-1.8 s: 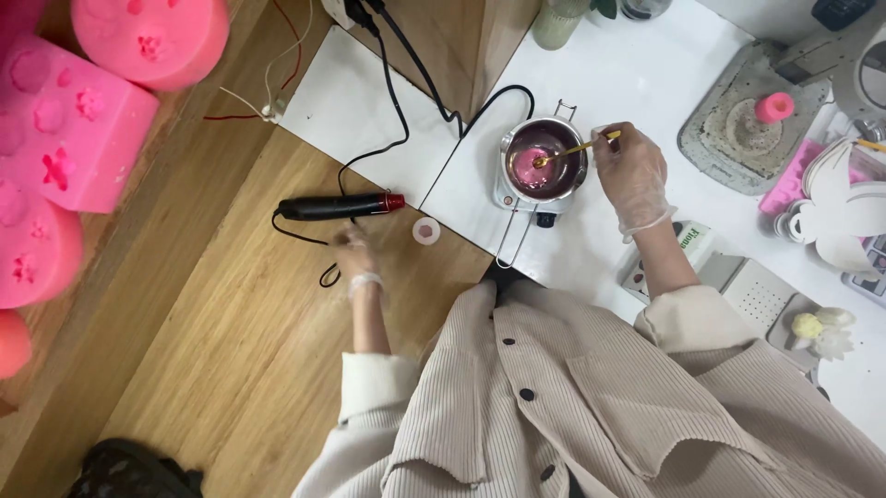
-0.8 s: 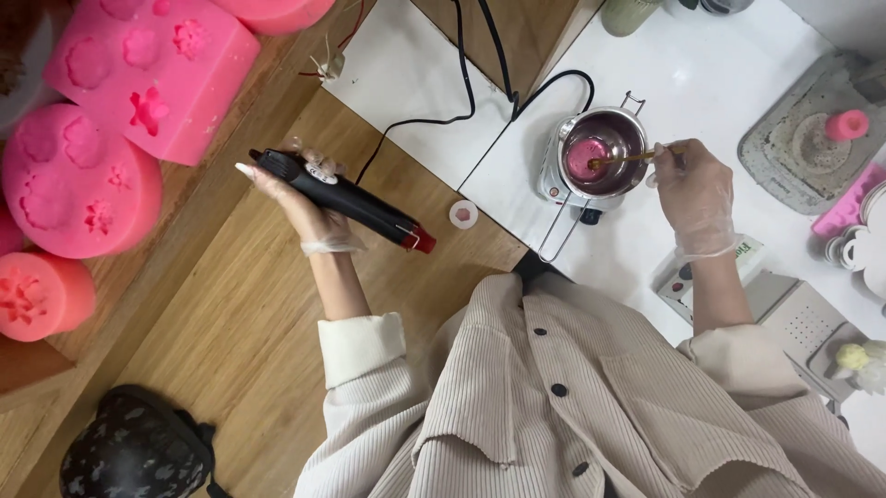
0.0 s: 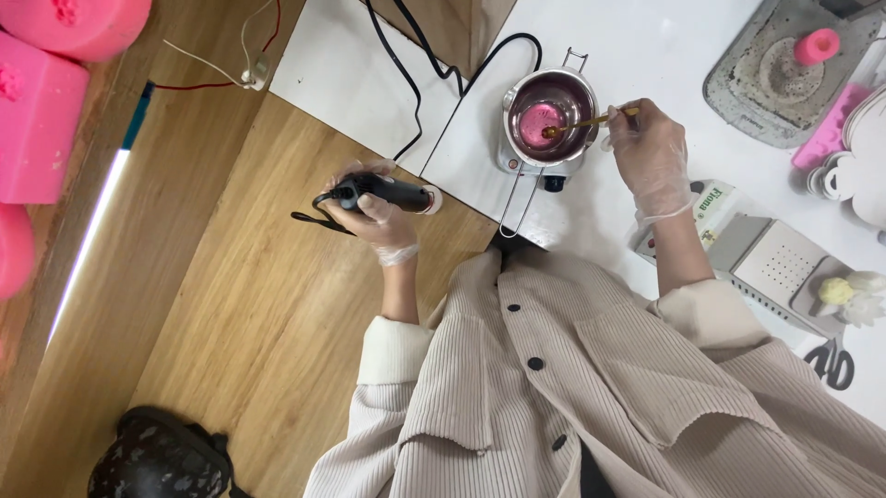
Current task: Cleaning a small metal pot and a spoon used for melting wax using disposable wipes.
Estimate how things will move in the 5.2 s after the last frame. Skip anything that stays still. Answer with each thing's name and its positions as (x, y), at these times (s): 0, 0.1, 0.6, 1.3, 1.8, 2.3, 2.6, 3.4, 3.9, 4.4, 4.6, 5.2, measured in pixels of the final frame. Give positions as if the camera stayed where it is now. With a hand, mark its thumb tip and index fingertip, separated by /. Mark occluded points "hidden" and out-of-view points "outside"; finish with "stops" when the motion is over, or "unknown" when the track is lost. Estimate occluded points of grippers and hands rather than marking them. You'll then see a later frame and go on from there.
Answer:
black heat gun with red nozzle: (385, 192) (384, 193) (394, 191) (400, 190) (402, 191) (400, 193) (399, 192) (397, 194) (395, 200) (394, 203) (394, 203) (361, 191)
left hand: (366, 200)/(350, 173) (372, 199)/(355, 174) (380, 197)/(357, 177) (386, 198)/(361, 179) (386, 200)/(361, 178) (385, 199)/(359, 178) (384, 195)/(366, 178) (382, 191)/(370, 181) (379, 198)/(357, 186) (376, 195)/(354, 187) (380, 190)/(361, 188) (359, 177)/(334, 160)
right hand: (613, 111)/(619, 118) (612, 111)/(620, 118) (611, 106)/(621, 113) (615, 107)/(621, 116) (615, 107)/(620, 113) (613, 109)/(620, 116) (612, 110)/(618, 116) (611, 111)/(616, 118) (607, 110)/(613, 115) (606, 112)/(612, 117) (609, 111)/(613, 118) (612, 108)/(608, 103)

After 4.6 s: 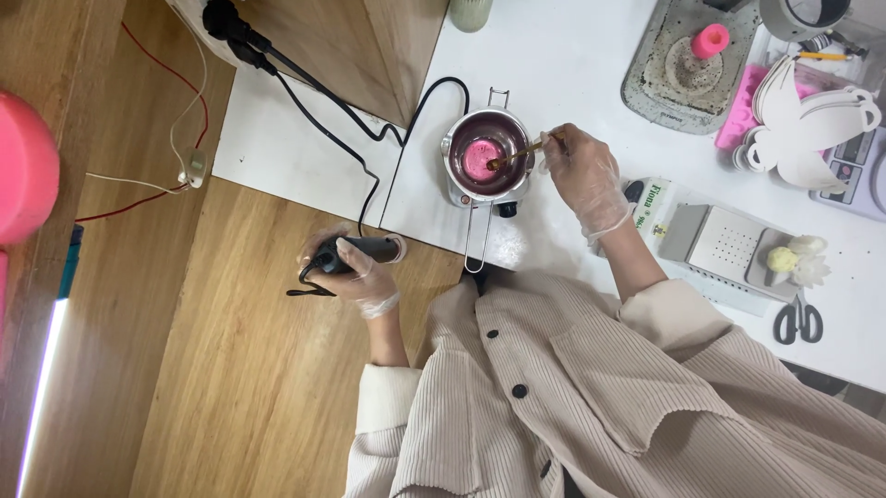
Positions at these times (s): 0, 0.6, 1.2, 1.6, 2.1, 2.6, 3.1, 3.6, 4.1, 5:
small metal melting pot: (487, 154) (487, 154) (487, 154) (487, 154) (487, 154) (487, 154) (487, 154) (497, 124) (569, 77) (579, 84)
small gold spoon: (519, 152) (520, 150) (502, 142) (516, 136) (550, 126) (530, 136) (563, 107) (578, 79) (658, 54) (661, 53)
black heat gun with red nozzle: (357, 252) (321, 246) (280, 268) (289, 239) stops
small round white silicone mold: (399, 249) (399, 249) (399, 249) (393, 250) (435, 163) (534, 131) (610, 107) stops
left hand: (340, 242)/(322, 243) (315, 236)/(291, 221) (348, 242)/(321, 222) (406, 257)/(359, 234) (460, 172)/(427, 139) (599, 121)/(602, 105) (489, 154)/(449, 168) (510, 179)/(507, 208) (563, 141)/(550, 170) (575, 142)/(560, 161)
right hand: (546, 138)/(552, 142) (547, 136)/(543, 131) (525, 129)/(517, 130) (544, 123)/(533, 123) (561, 128)/(552, 122) (557, 145)/(561, 124) (576, 108)/(567, 101) (616, 77)/(601, 71) (706, 46)/(681, 49) (693, 55)/(677, 53)

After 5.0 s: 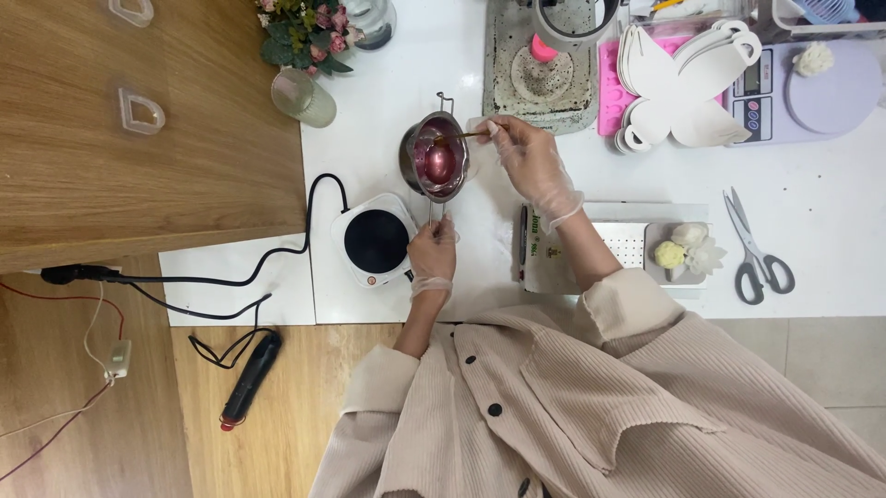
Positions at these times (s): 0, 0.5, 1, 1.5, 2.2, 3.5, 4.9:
small gold spoon: (465, 134) (465, 135) (467, 135) (469, 134) (470, 133) (477, 133) (488, 132)

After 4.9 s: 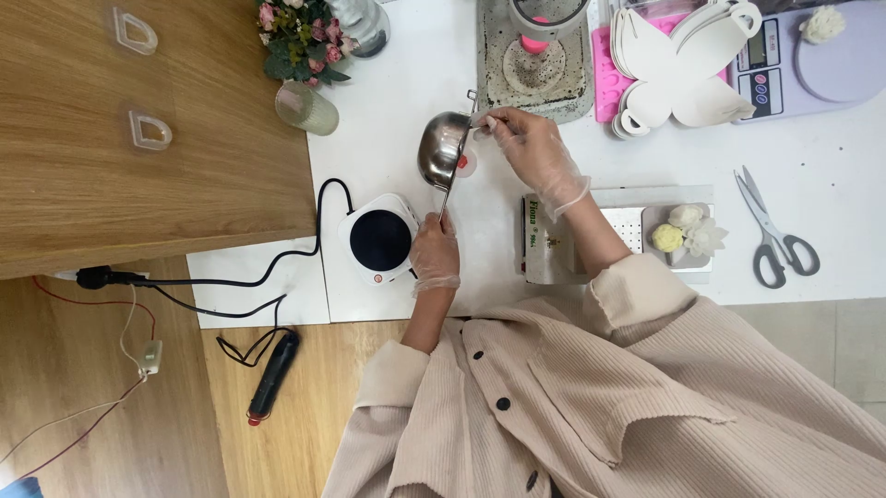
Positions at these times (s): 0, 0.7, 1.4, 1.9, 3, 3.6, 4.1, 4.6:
small gold spoon: (476, 127) (481, 118) (479, 111) (480, 135) (484, 142) (478, 147) (477, 136) (480, 140)
right hand: (488, 123)/(481, 118) (488, 118)/(484, 109) (512, 105)/(493, 102) (530, 127)/(533, 133) (530, 124)/(510, 132) (512, 133)/(495, 141) (518, 125)/(501, 129) (522, 127)/(502, 131)

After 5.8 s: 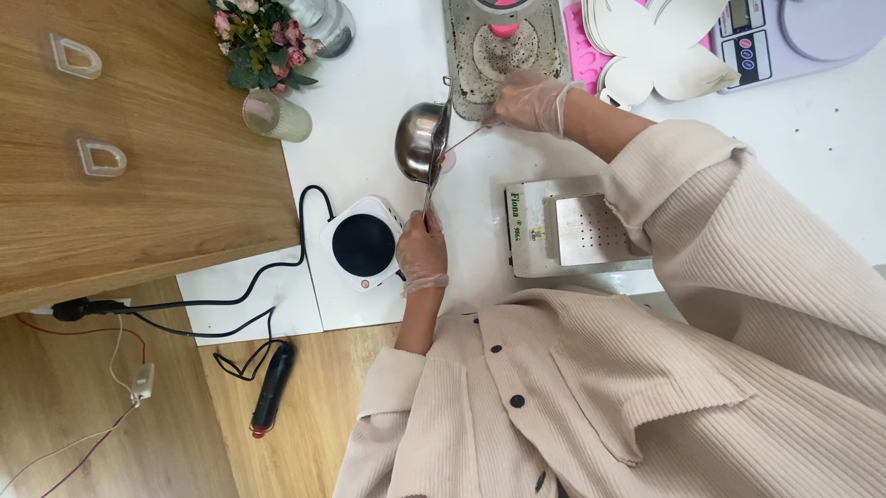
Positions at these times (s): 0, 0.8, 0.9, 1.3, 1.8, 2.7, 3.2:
small metal melting pot: (422, 141) (422, 142) (423, 143) (414, 144) (401, 150) (337, 267) (331, 260)
small gold spoon: (464, 138) (467, 125) (467, 126) (472, 132) (466, 125) (384, 251) (354, 253)
left hand: (431, 209)/(427, 226) (430, 210)/(426, 221) (431, 210)/(427, 224) (427, 209)/(424, 221) (422, 209)/(425, 225) (393, 291)/(404, 305) (360, 298)/(357, 290)
right hand: (502, 115)/(484, 121) (501, 120)/(495, 119) (509, 111)/(501, 114) (523, 110)/(528, 112) (512, 110)/(517, 110) (369, 293)/(366, 301) (396, 343)/(389, 357)

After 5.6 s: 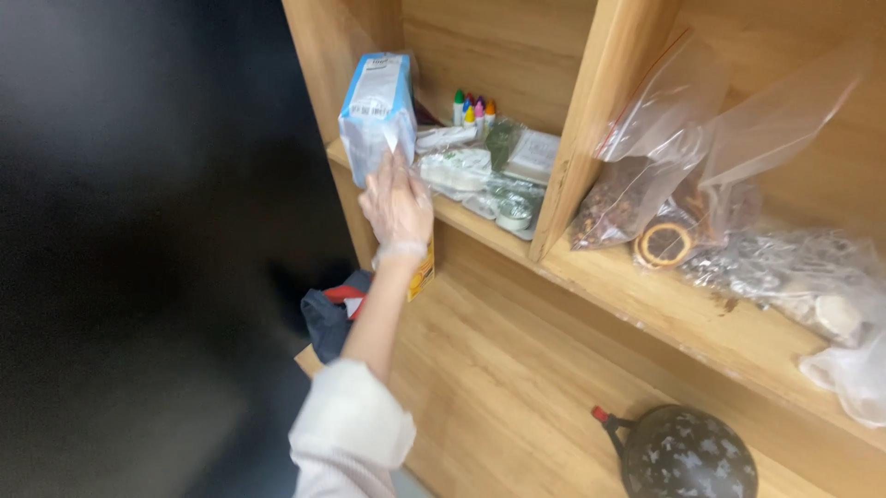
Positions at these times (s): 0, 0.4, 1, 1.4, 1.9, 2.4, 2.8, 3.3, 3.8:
white disposable wipe: (389, 141) (464, 380) outside hidden hidden hidden hidden hidden hidden
left hand: (415, 181)/(396, 155) (504, 445)/(475, 416) outside unknown

